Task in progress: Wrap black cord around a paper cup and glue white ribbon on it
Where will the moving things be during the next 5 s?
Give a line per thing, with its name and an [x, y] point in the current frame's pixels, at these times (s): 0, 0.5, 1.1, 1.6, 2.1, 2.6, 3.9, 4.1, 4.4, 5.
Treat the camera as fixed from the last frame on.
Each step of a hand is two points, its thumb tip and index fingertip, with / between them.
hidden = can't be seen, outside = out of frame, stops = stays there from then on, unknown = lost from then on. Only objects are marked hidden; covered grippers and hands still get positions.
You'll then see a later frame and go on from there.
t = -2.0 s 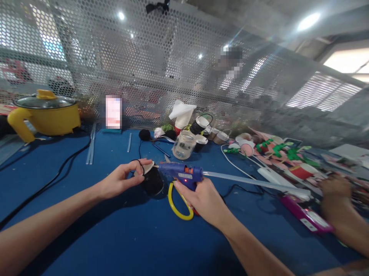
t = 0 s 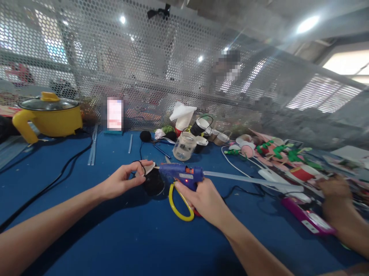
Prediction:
blue hot glue gun: [183, 173] [195, 156] [194, 140] stops
paper cup wrapped in black cord: [152, 179] [152, 181] [151, 183] [152, 185] [153, 188] [154, 191] [152, 198] [150, 198] stops
black cord: [142, 164] [142, 164] [142, 165] [143, 166] [147, 164] [163, 169] [161, 176] stops
left hand: [148, 176]/[141, 179] [148, 176]/[142, 179] [146, 181]/[142, 183] [148, 182]/[143, 184] [149, 183]/[141, 187] [151, 180]/[146, 183] [158, 193]/[152, 189] [157, 187]/[148, 192] [156, 188]/[147, 191] [153, 186]/[148, 190]
right hand: [176, 182]/[183, 193] [187, 164]/[193, 171] [190, 131]/[189, 140] [152, 156]/[153, 168] [147, 168]/[145, 174] [166, 168]/[165, 169] [161, 177]/[162, 181] [161, 178]/[162, 182] stops

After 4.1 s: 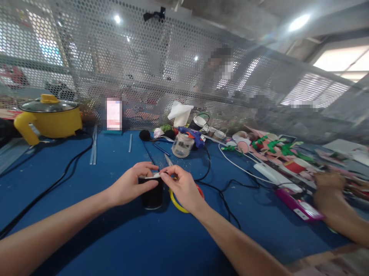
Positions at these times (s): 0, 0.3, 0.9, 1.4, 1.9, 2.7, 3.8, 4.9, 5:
blue hot glue gun: [193, 136] [193, 136] [193, 136] [193, 136] [193, 136] [193, 136] [195, 128] [180, 178] [181, 176]
paper cup wrapped in black cord: [152, 192] [151, 192] [150, 193] [153, 197] [160, 212] [152, 194] [149, 182] [151, 177] [151, 177]
black cord: [161, 172] [161, 173] [161, 173] [166, 171] [158, 166] [151, 164] [147, 161] stops
left hand: [158, 182]/[150, 187] [157, 183]/[148, 186] [155, 181]/[150, 185] [157, 185]/[152, 188] [160, 198]/[153, 201] [153, 183]/[146, 187] [150, 175]/[144, 180] [149, 169]/[144, 172] [150, 169]/[144, 173]
right hand: [162, 173]/[163, 177] [161, 174]/[164, 179] [162, 174]/[164, 179] [172, 163]/[172, 159] [156, 151]/[152, 152] [163, 152]/[162, 152] [191, 134]/[193, 137] [172, 184]/[176, 193] [173, 183]/[176, 193]

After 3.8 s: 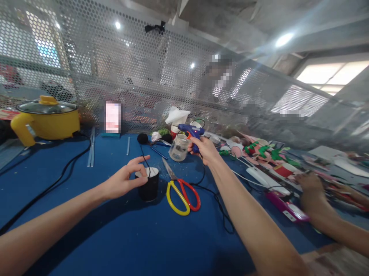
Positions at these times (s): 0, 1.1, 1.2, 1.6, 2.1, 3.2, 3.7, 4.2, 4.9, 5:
blue hot glue gun: [193, 133] [179, 180] [180, 179] [180, 179] [177, 182] [177, 180] [179, 179] [181, 175] [180, 172] [180, 172]
left hand: [149, 178]/[143, 182] [149, 171]/[143, 175] stops
right hand: [189, 138]/[191, 141] [171, 186]/[174, 196] [172, 185]/[174, 195] [171, 186]/[174, 196] [170, 187]/[173, 197] [169, 186]/[173, 197] [170, 185]/[173, 195] [172, 181]/[178, 195] [173, 178]/[178, 190] [172, 179]/[178, 190]

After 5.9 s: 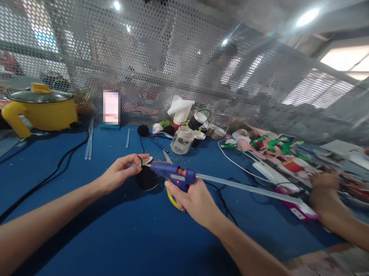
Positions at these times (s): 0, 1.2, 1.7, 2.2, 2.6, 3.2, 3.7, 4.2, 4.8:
blue hot glue gun: [176, 175] [180, 167] [174, 175] [179, 166] [184, 157] [193, 131] [187, 129] [201, 145] [203, 136]
right hand: [167, 182]/[173, 193] [171, 174]/[177, 188] [165, 182]/[173, 196] [171, 173]/[176, 188] [175, 166]/[177, 174] [187, 128]/[188, 134] [189, 127]/[191, 135] [199, 158]/[203, 155] [204, 145]/[201, 145]

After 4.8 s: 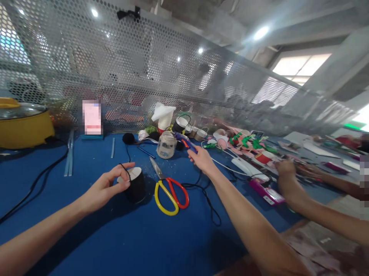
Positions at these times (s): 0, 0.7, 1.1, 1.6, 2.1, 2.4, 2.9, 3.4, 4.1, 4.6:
blue hot glue gun: [186, 142] [170, 136] [172, 140] stops
paper cup wrapped in black cord: [135, 186] [135, 189] [134, 194] [135, 193] [141, 198] [144, 200] [141, 199] [137, 203] stops
black cord: [126, 169] [129, 174] [127, 167] [137, 175] [152, 168] [154, 171] [150, 175] [146, 179] stops
left hand: [132, 180]/[126, 185] [133, 187]/[128, 190] [133, 188]/[132, 190] [134, 184]/[130, 189] [135, 185]/[131, 191] [137, 188]/[133, 194] [133, 188]/[131, 192] [143, 192]/[137, 196] stops
right hand: [187, 150]/[185, 150] [171, 139]/[179, 140] [119, 171]/[129, 184] [136, 167]/[137, 169] [153, 174]/[153, 175] [154, 177]/[157, 180] [149, 179]/[152, 183] [145, 184]/[147, 187] stops

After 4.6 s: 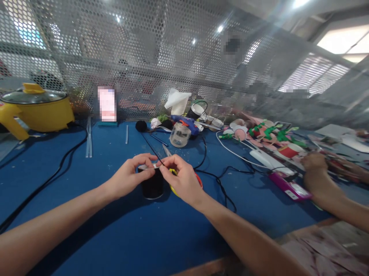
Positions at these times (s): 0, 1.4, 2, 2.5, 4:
blue hot glue gun: [188, 124] [188, 124] [188, 124] [188, 123] [196, 146]
paper cup wrapped in black cord: [152, 182] [156, 180] [155, 177] [154, 173] [153, 170]
black cord: [160, 161] [162, 160] [149, 155] [148, 154] [146, 152]
left hand: [157, 170]/[151, 174] [155, 170]/[151, 174] [154, 167]/[149, 170] [152, 166]/[147, 169] [149, 161]/[145, 166]
right hand: [161, 166]/[162, 169] [164, 166]/[167, 166] [181, 124]/[174, 125] [187, 121]/[186, 129] [187, 158]/[183, 161]

